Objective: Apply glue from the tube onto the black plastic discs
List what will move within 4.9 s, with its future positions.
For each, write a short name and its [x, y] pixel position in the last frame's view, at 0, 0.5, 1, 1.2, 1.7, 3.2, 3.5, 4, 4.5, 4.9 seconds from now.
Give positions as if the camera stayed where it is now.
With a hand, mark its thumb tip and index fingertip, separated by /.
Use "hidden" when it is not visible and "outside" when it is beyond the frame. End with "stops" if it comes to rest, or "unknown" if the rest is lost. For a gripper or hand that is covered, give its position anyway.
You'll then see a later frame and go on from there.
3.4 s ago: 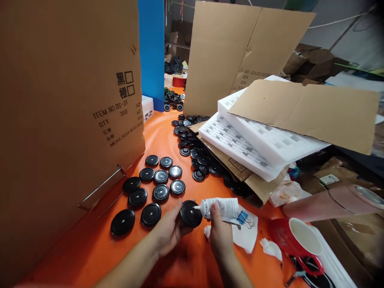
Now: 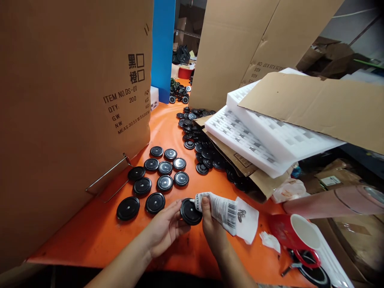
B-7000 glue tube: [215, 208] [215, 210] [226, 199] [224, 196] hidden [196, 196] stops
black plastic disc: [191, 211] [190, 210] [184, 205] [184, 205] [189, 202] hidden hidden [187, 199] stops
left hand: [183, 202]/[191, 200] [185, 204]/[189, 200] [177, 199]/[183, 197] [175, 199]/[181, 199] [189, 194]/[192, 193] [200, 210]/[202, 206] [201, 214]/[202, 209] [196, 209]/[200, 207] [198, 207]/[199, 204] [200, 211]/[199, 204]
right hand: [202, 200]/[199, 199] [202, 201]/[201, 205] [213, 193]/[209, 197] [215, 191]/[213, 197] unknown

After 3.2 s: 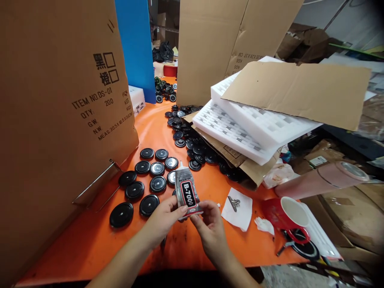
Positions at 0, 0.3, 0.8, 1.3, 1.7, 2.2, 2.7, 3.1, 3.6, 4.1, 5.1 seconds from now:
B-7000 glue tube: [187, 193] [187, 193] [185, 193] [184, 190] [185, 192] [184, 194] [184, 199] [184, 200] [184, 200] [182, 199] [171, 197]
left hand: [191, 206]/[194, 202] [191, 210]/[193, 205] [188, 205]/[192, 203] [189, 204]/[190, 200] [190, 207]/[191, 200] [190, 207]/[189, 208] [191, 213]/[190, 212] [190, 216]/[188, 211] [191, 216]/[190, 209] [189, 215]/[190, 208] [179, 207]/[178, 200]
right hand: [193, 215]/[196, 208] [195, 208]/[201, 200] [191, 208]/[193, 210] [191, 200]/[192, 200] [188, 206]/[183, 210] [188, 208]/[183, 215] [187, 212]/[184, 219] [188, 213]/[184, 220] [186, 214]/[179, 213] [184, 211]/[177, 214] [224, 199]/[221, 194]

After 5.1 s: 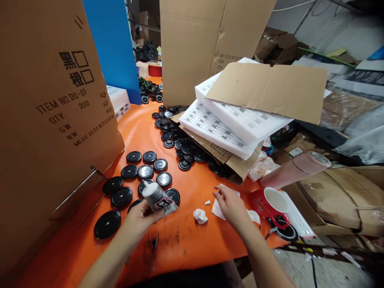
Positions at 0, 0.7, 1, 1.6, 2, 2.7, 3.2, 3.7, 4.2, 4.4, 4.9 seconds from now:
B-7000 glue tube: [159, 199] [170, 199] [166, 198] [170, 198] [170, 199] [171, 199] [181, 211] [191, 202] [199, 195] [205, 193] [213, 190]
blue binder clip: hidden hidden hidden hidden hidden hidden hidden [155, 243] [170, 239] [190, 226] [181, 230]
silver metal bulldog clip: hidden [183, 215] [189, 211] [189, 210] [190, 209] [190, 209] [198, 228] [209, 210] [217, 197] [223, 198] [220, 198]
left hand: [167, 209]/[166, 201] [181, 208]/[182, 203] [175, 206]/[176, 202] [177, 208]/[175, 201] [177, 208]/[175, 202] [178, 209]/[176, 202] [185, 221]/[172, 191] [157, 213]/[159, 209] [172, 242]/[179, 230] [187, 229]/[197, 212] [191, 166]/[188, 162]
right hand: [212, 195]/[210, 191] [186, 209]/[186, 204] [192, 206]/[189, 214] [191, 203]/[195, 215] [194, 205]/[191, 210] [194, 200]/[189, 210] [190, 209]/[181, 197] unknown

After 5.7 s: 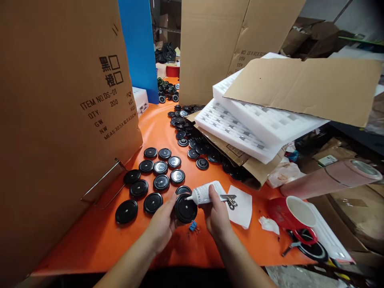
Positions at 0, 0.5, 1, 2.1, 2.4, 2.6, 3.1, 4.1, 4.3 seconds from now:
black plastic disc: [186, 208] [188, 210] [189, 209] [190, 206] [190, 206] [188, 208] [188, 209] [168, 222] [168, 223]
silver metal bulldog clip: [230, 200] [230, 200] [231, 209] [226, 216] [226, 216] [226, 215] [224, 217] [221, 201] [220, 199]
left hand: [178, 193]/[188, 193] [179, 193]/[189, 195] [181, 197]/[188, 198] [182, 201]/[189, 200] [181, 201]/[188, 202] [181, 200]/[188, 201] [181, 206]/[185, 197] [163, 220]/[166, 206] [180, 217]/[190, 196]
right hand: [211, 185]/[207, 190] [208, 186]/[204, 193] [205, 191]/[205, 188] stops

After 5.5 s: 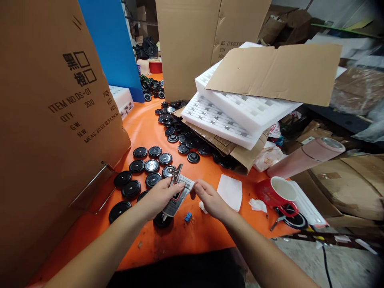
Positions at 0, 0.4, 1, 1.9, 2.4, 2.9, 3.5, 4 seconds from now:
B-7000 glue tube: [177, 197] [172, 206] [174, 206] [174, 203] [179, 200] [212, 188] [221, 181] [199, 186]
black plastic disc: [193, 158] [193, 158] [193, 158] [193, 158] [193, 158] [193, 158] [190, 178] [185, 204]
blue binder clip: [188, 217] [190, 210] [191, 199] [190, 191] [193, 185] [229, 185] [241, 182] [220, 188]
silver metal bulldog clip: [176, 174] [173, 181] [173, 181] [177, 177] [179, 173] [220, 171] [233, 167] [213, 169]
left hand: [185, 183]/[185, 187] [182, 192]/[184, 193] [184, 192]/[187, 190] [184, 185]/[187, 177] [186, 179]/[189, 181] [196, 162]/[198, 160] [189, 168]/[193, 172] [173, 191]/[184, 192]
right hand: [195, 185]/[192, 196] [191, 205]/[189, 210] [191, 191]/[189, 202] [194, 181]/[197, 195] [191, 202]/[178, 196] [213, 182]/[203, 182] [228, 174]/[217, 174] [200, 180]/[192, 180]

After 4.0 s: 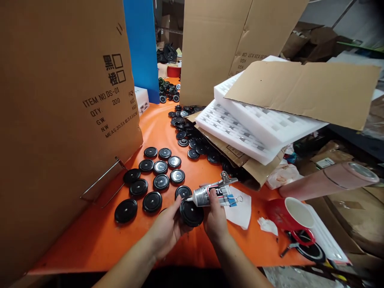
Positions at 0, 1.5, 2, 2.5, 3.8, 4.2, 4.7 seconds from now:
B-7000 glue tube: [209, 195] [210, 201] [210, 201] [210, 201] [216, 198] [211, 195] [223, 186]
black plastic disc: [191, 212] [188, 213] [190, 211] [190, 212] [183, 203] [184, 203] [171, 174]
blue binder clip: [232, 201] [228, 215] [228, 215] [227, 215] [235, 202] [231, 194] [243, 190]
silver metal bulldog clip: [226, 180] [230, 188] [230, 190] [229, 189] [230, 181] [221, 180] [237, 175]
left hand: [183, 196]/[193, 199] [180, 203]/[190, 205] [182, 202]/[190, 203] [182, 202]/[190, 202] [178, 204]/[178, 189] [179, 203]/[181, 192] [165, 173]/[168, 170]
right hand: [211, 189]/[203, 188] [207, 195]/[198, 192] [208, 194]/[199, 192] [208, 194]/[201, 191] [213, 189]/[208, 192] [213, 185]/[206, 189] [227, 176]/[219, 180]

